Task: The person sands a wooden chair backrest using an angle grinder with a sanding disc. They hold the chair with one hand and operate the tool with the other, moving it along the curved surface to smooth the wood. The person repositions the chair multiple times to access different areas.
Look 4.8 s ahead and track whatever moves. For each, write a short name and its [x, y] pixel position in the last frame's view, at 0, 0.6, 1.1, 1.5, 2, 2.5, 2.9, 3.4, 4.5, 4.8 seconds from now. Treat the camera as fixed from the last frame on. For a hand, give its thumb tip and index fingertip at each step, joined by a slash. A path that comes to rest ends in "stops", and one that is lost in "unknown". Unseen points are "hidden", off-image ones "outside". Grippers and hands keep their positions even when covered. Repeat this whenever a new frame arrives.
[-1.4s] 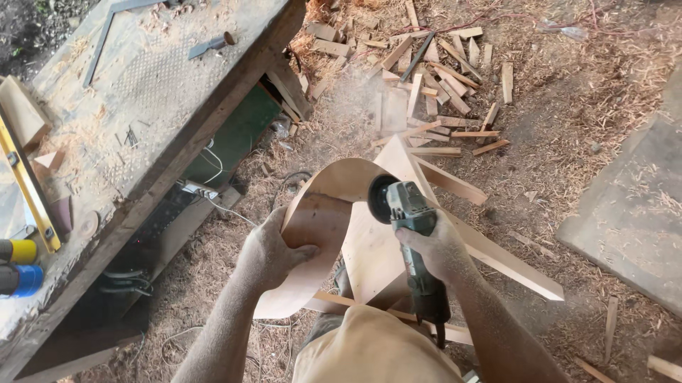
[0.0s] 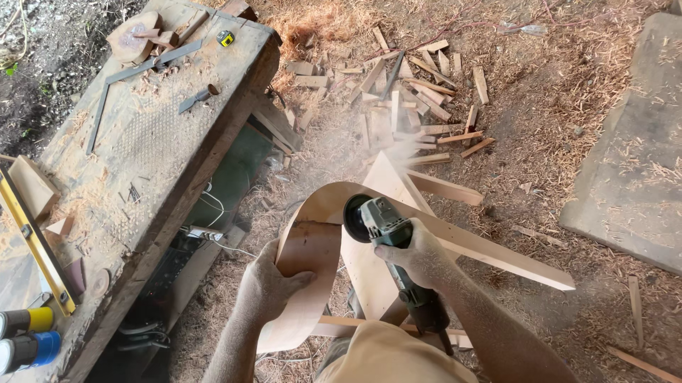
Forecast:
green angle grinder with sanding disc: [400, 255] [382, 263] [422, 251] [389, 258] [380, 258] [423, 253] [361, 266] [403, 265] [385, 277] [381, 274]
left hand: [315, 277]/[291, 248] [316, 279]/[292, 253] [312, 280]/[290, 252] [317, 280]/[293, 251] [314, 282]/[290, 252] [312, 283]/[289, 251] [310, 283]/[286, 254] [311, 287]/[285, 257] [319, 290]/[293, 259] [318, 292]/[293, 260]
right hand: [378, 253]/[396, 235] [359, 265]/[369, 242] [400, 244]/[406, 237] [367, 256]/[383, 237] [356, 263]/[370, 238] [400, 246]/[405, 239] [344, 279]/[355, 243] [382, 262]/[400, 246] [370, 288]/[379, 254] [359, 283]/[372, 253]

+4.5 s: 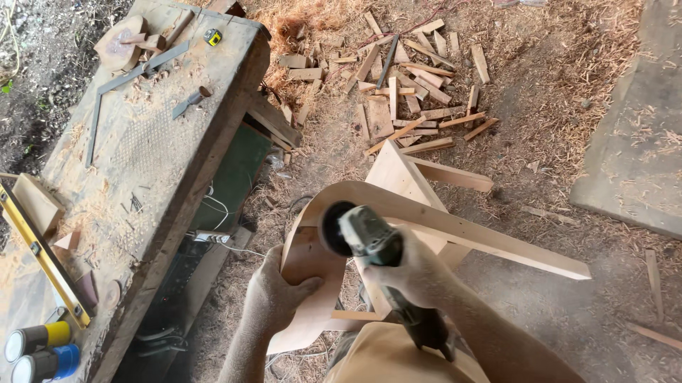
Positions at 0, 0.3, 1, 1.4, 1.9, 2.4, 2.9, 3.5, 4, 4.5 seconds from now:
green angle grinder with sanding disc: [386, 266] [380, 264] [365, 267] [375, 268] [417, 256] [474, 273] [373, 270] [422, 262] [381, 272] [409, 258]
left hand: [320, 282]/[293, 252] [319, 284]/[294, 254] [323, 283]/[296, 254] [320, 285]/[297, 255] [315, 290]/[290, 256] [309, 288]/[281, 260] [316, 291]/[290, 261] [318, 296]/[291, 263] [320, 300]/[294, 261] [318, 300]/[291, 267]
right hand: [370, 278]/[379, 243] [358, 274]/[372, 242] [349, 284]/[359, 246] [354, 281]/[368, 241] [396, 256]/[414, 239] [456, 260]/[461, 255] [355, 284]/[364, 245] [405, 263]/[418, 246] [364, 283]/[376, 252] [390, 259]/[401, 236]

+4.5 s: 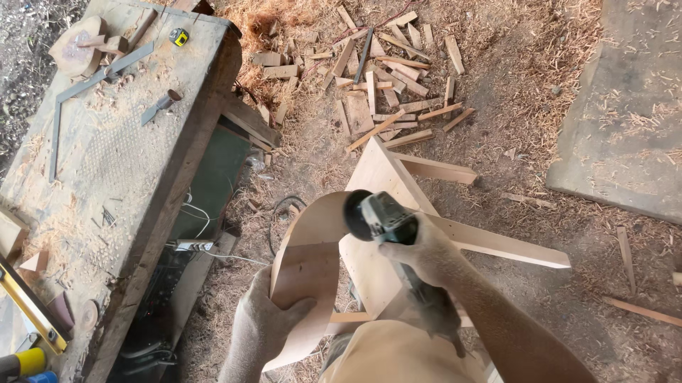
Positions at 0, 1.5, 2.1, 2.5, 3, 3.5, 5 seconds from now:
green angle grinder with sanding disc: [403, 250] [435, 266] [352, 280] [395, 264] [441, 270] [440, 274] [493, 279]
left hand: [314, 300]/[284, 268] [308, 296]/[274, 270] [302, 302]/[273, 271] [300, 303]/[269, 274] [300, 302]/[267, 275] [304, 301]/[271, 272] [301, 293]/[269, 265]
right hand: [383, 253]/[393, 229] [418, 265]/[424, 250] [335, 299]/[346, 257] [374, 272]/[391, 247] [421, 264]/[436, 250] [419, 272]/[430, 256] [474, 260]/[480, 261]

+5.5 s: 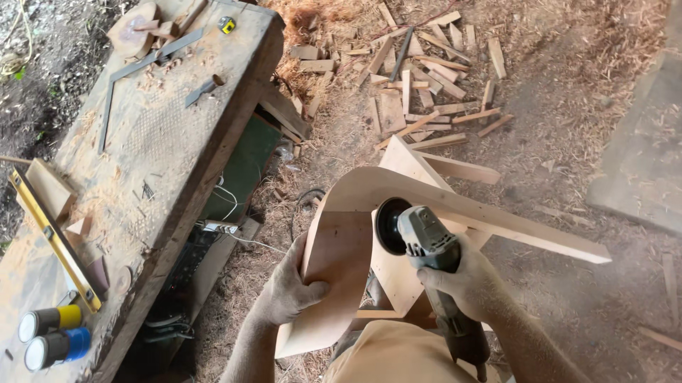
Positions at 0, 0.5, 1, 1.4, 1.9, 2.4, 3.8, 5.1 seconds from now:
green angle grinder with sanding disc: [439, 271] [390, 275] [417, 276] [443, 273] [403, 271] [417, 276] [403, 272] [408, 273]
left hand: [322, 291]/[319, 228] [320, 295]/[322, 232] [318, 295]/[315, 236] [316, 297]/[314, 237] [320, 300]/[319, 239] [319, 297]/[315, 234] [274, 245]/[317, 225] [259, 244]/[312, 217]
right hand: [423, 276]/[433, 249] [374, 292]/[383, 252] [397, 284]/[410, 251] [419, 280]/[430, 254] [383, 283]/[392, 248] [397, 291]/[407, 257] [384, 287]/[396, 257] [390, 290]/[403, 257]

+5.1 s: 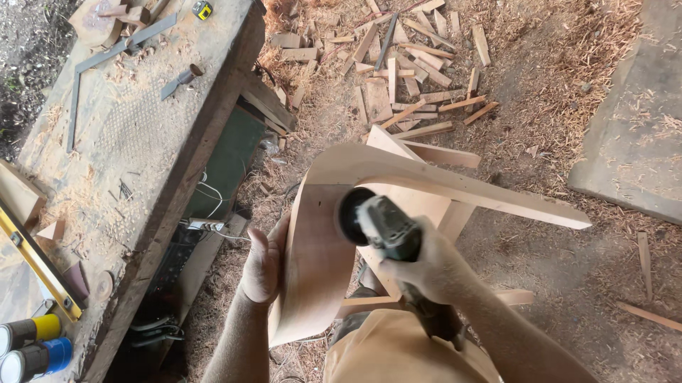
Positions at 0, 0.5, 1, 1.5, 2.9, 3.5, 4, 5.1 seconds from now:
wooden chair: [371, 215] [369, 217] [374, 214] [378, 203] [387, 220] [387, 223] [388, 224] [381, 223]
green angle grinder with sanding disc: [404, 255] [410, 255] [376, 259] [502, 272] [415, 224] [411, 220] [412, 221] [479, 211]
left hand: [249, 234]/[305, 206] [250, 231]/[299, 206] [252, 228]/[304, 203] [319, 205]/[300, 159] [319, 250]/[294, 199] [320, 258]/[298, 202] [323, 259]/[300, 203] [316, 257]/[299, 203]
right hand: [387, 273]/[398, 240] [388, 265]/[405, 239] [362, 279]/[376, 239] [486, 265]/[503, 258] [399, 226]/[412, 208] [394, 225]/[407, 203] [394, 224]/[406, 201] [455, 220]/[478, 192]

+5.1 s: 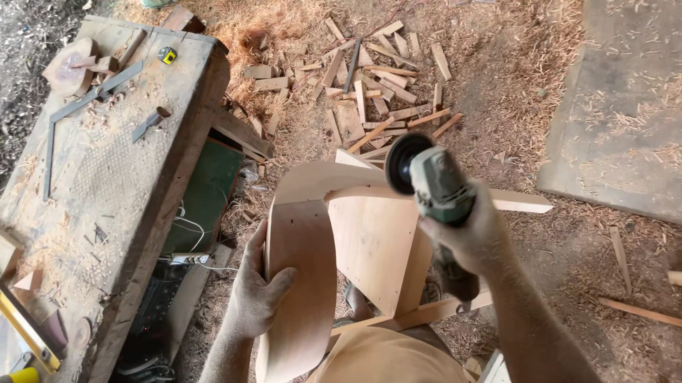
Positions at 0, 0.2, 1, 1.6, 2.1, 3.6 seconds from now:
green angle grinder with sanding disc: [445, 215] [407, 235] [383, 228] [486, 250] [456, 257] [384, 241]
left hand: [288, 276]/[268, 222] [291, 276]/[267, 222] [291, 279]/[265, 227] [285, 283]/[257, 231] [284, 289]/[261, 230] [294, 295]/[269, 245]
right hand: [422, 226]/[444, 195] [388, 247]/[405, 217] [367, 236]/[384, 209] [470, 230]/[482, 229] [437, 244]/[446, 240] [370, 255]/[383, 227]

